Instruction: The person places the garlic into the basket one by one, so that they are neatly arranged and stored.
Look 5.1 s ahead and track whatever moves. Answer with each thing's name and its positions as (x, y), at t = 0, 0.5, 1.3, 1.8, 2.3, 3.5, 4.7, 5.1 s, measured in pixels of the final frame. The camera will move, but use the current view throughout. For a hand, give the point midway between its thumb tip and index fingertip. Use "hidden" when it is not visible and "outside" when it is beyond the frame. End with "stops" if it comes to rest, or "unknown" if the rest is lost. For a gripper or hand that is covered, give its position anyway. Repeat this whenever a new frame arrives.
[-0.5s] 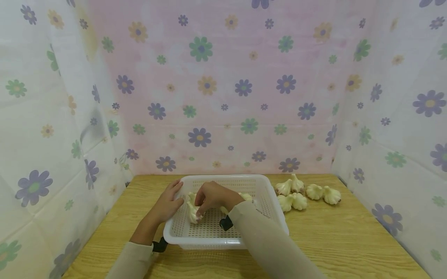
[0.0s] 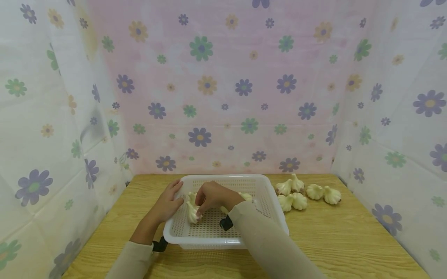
right hand: (200, 213) (200, 212) (202, 200) (219, 189) (244, 182) (297, 178) (301, 195) (300, 197)

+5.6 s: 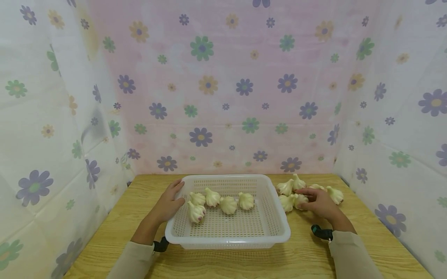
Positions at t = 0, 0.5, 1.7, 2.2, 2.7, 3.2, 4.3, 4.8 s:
white garlic bulb: (300, 202) (301, 201) (302, 191) (302, 187) (297, 182) (285, 174) (248, 178) (236, 190)
right hand: (301, 199) (302, 199) (307, 188) (308, 184) (303, 179) (290, 172) (253, 177) (239, 190)

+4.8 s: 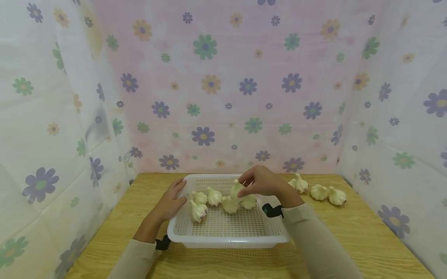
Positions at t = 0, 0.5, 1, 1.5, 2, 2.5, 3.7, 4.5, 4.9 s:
white garlic bulb: (238, 191) (228, 205) (221, 209) (219, 209) (217, 211) stops
right hand: (241, 190) (240, 199) (231, 206) (227, 203) (220, 208) (221, 209) (220, 201) (243, 185) (261, 181)

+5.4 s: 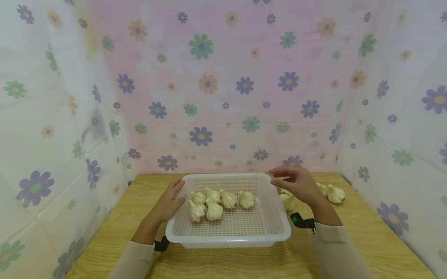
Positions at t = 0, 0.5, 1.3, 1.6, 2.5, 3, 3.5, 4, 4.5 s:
white garlic bulb: (287, 201) (287, 201) (287, 201) (287, 201) (287, 201) (286, 201) (286, 200) (286, 196) (287, 191)
right hand: (276, 178) (287, 176) (289, 183) (291, 187) (289, 197) (288, 199) (288, 200) (290, 196) (291, 192)

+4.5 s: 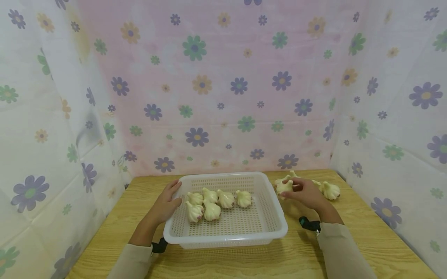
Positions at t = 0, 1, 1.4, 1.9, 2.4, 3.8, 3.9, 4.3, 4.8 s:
white garlic bulb: (284, 188) (284, 183) (283, 181) (278, 178) (265, 173) (236, 194) (235, 195) (231, 197) (230, 206)
right hand: (287, 189) (287, 182) (286, 180) (281, 178) (267, 174) (239, 195) (239, 196) (238, 199) (235, 204)

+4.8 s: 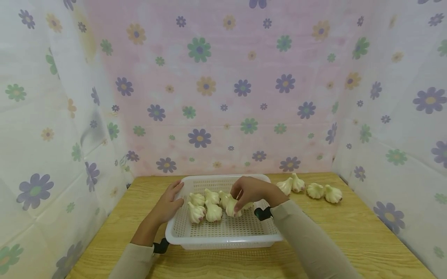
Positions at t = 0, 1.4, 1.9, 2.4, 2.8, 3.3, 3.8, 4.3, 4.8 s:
right hand: (237, 206) (236, 209) (238, 208) (237, 209) (241, 209) (237, 209) (239, 208) (244, 201) (259, 188)

